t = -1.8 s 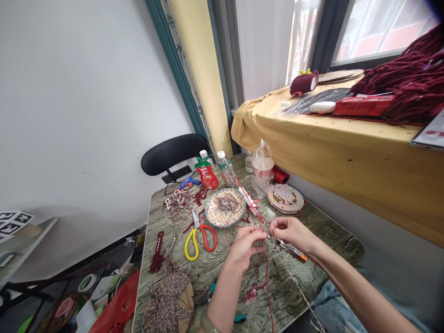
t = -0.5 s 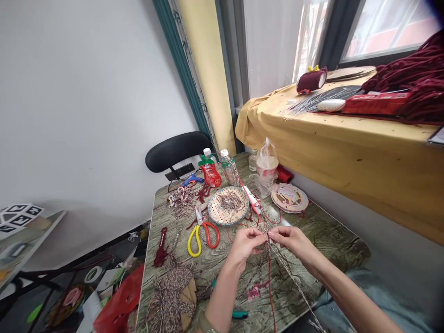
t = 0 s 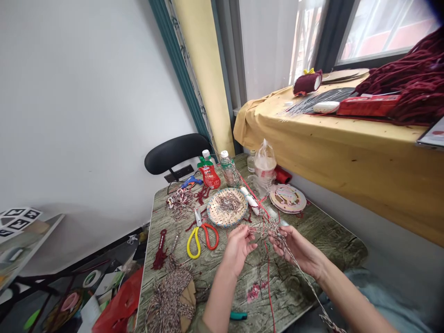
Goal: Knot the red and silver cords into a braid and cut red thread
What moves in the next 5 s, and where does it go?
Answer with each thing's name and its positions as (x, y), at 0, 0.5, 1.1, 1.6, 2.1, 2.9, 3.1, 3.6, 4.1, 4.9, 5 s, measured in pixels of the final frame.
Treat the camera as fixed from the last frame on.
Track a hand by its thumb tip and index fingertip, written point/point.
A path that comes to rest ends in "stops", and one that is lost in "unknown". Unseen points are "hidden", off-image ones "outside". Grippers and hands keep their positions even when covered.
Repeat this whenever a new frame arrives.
speckled red and silver braided cords: (276, 235) (279, 234) (277, 240) (279, 246) (278, 245) (276, 241) (276, 240) (276, 239) (274, 243) (305, 276) (308, 279)
left hand: (248, 226)/(248, 229) (185, 229)/(183, 230) (256, 234)/(256, 234) (275, 242)/(278, 241) (277, 249)/(278, 244) (206, 239)/(204, 239) (181, 250)/(179, 253) (242, 254)/(243, 251) (258, 255)/(265, 244) (312, 295)/(305, 269) (313, 290)/(310, 270)
right hand: (278, 228)/(283, 236) (283, 228)/(291, 238) (281, 234)/(279, 235) (277, 235)/(278, 239) (280, 235)/(281, 241) (282, 229)/(282, 236) (281, 229)/(281, 236) (282, 228)/(282, 233) (323, 257)/(320, 253) (313, 280)/(316, 278) (313, 279)/(316, 283)

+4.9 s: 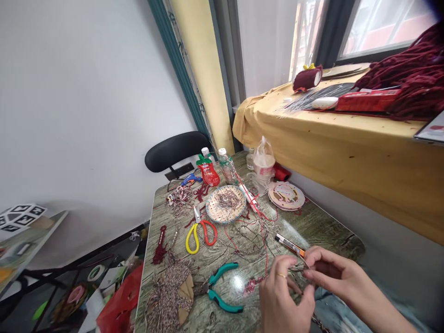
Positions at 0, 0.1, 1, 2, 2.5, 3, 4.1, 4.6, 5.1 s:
speckled red and silver braided cords: (298, 271) (300, 274) (267, 237) (276, 240) (278, 239) (272, 232) stops
left hand: (304, 289)/(299, 264) (306, 285)/(304, 265) (284, 276)/(291, 270) (272, 231)/(271, 230) (249, 221)/(247, 224) (256, 223)/(251, 213) (218, 226)/(219, 223) (171, 225)/(172, 220) (177, 223)/(179, 219)
right hand: (305, 275)/(309, 273) (304, 273)/(307, 277) (235, 189)/(235, 190) (282, 224)/(285, 233) (290, 228)/(294, 230) (343, 229)/(347, 235) (263, 229)/(271, 240) (291, 223)/(293, 228) (303, 202)/(297, 199)

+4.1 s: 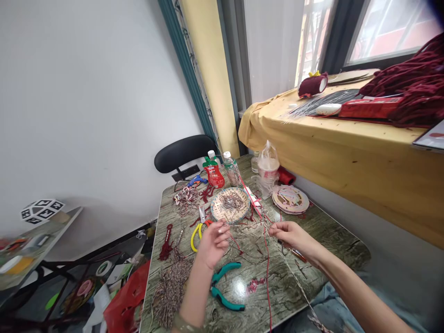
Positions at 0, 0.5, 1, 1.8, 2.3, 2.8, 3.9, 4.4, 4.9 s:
speckled red and silver braided cords: (271, 231) (273, 232) (274, 232) (273, 234) (272, 231) (277, 240) (270, 232) stops
slim white thread spool: (253, 198) (253, 198) (253, 198) (253, 198) (253, 198) (253, 198) (253, 198) (257, 193) (256, 178)
left hand: (223, 224)/(224, 221) (178, 222)/(180, 217) (185, 221)/(186, 217) (148, 228)/(147, 220) (185, 246)/(186, 244) (264, 290)/(266, 272) (244, 210)/(250, 207) (262, 198)/(267, 193) (256, 183)/(253, 177)
right hand: (266, 229)/(274, 240) (294, 224)/(296, 230) (306, 205)/(301, 202) (360, 202)/(361, 213) (316, 214)/(319, 222) (292, 276)/(292, 283) (256, 212)/(257, 203) (266, 197)/(263, 200) (316, 191)/(309, 192)

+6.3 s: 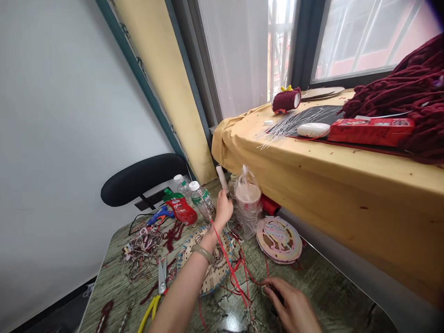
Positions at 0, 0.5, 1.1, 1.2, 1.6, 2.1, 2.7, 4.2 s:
speckled red and silver braided cords: (253, 321) (253, 321) (253, 321) (253, 321) (253, 321) outside (260, 328) (262, 329)
dark red yarn scraps: (238, 252) (233, 260) (211, 308) (210, 317) (210, 317) (210, 317) (210, 317) hidden
left hand: (230, 200)/(228, 188) (226, 274)/(226, 244) (209, 268)/(217, 249) (212, 268)/(218, 249) (195, 293)/(206, 275) outside/(227, 293) outside/(244, 303) (174, 279)/(179, 270)
right hand: (267, 288)/(261, 287) (244, 255)/(238, 245) (222, 314)/(213, 286) (230, 295)/(223, 271) (255, 300)/(248, 278) (284, 317)/(277, 299) (254, 304)/(245, 285) (280, 250)/(275, 248)

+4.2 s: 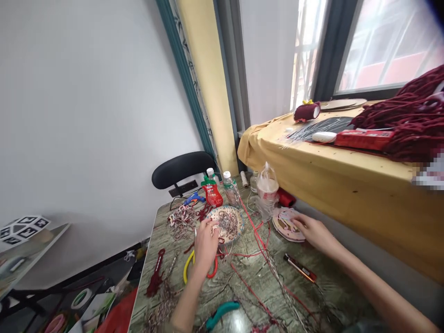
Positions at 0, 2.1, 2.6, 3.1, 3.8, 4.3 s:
large red thread spool: (286, 198) (264, 275) (244, 255) (309, 307) (275, 269) (292, 274)
left hand: (218, 228)/(220, 225) (308, 319)/(244, 250) (268, 281)/(243, 248) outside/(314, 314) outside/(274, 278) outside/(313, 288)
right hand: (292, 222)/(288, 223) (384, 276)/(352, 253) outside/(339, 328) unknown

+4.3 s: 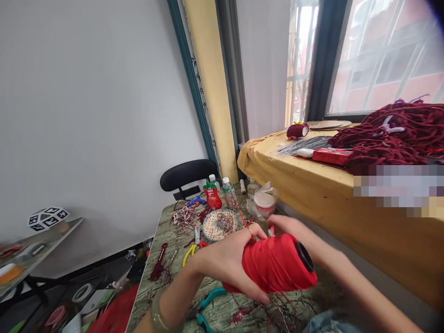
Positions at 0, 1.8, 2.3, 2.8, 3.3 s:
large red thread spool: (274, 265) (256, 221) (241, 182) (240, 183) (254, 231)
left hand: (271, 304)/(269, 247) (251, 238)/(256, 209) (247, 181)/(246, 175) (241, 179)/(246, 181) (249, 243)/(255, 219)
right hand: (273, 227)/(272, 234) (277, 195)/(278, 201) (273, 199)/(276, 208) (260, 199)/(258, 210) (260, 212)/(266, 221)

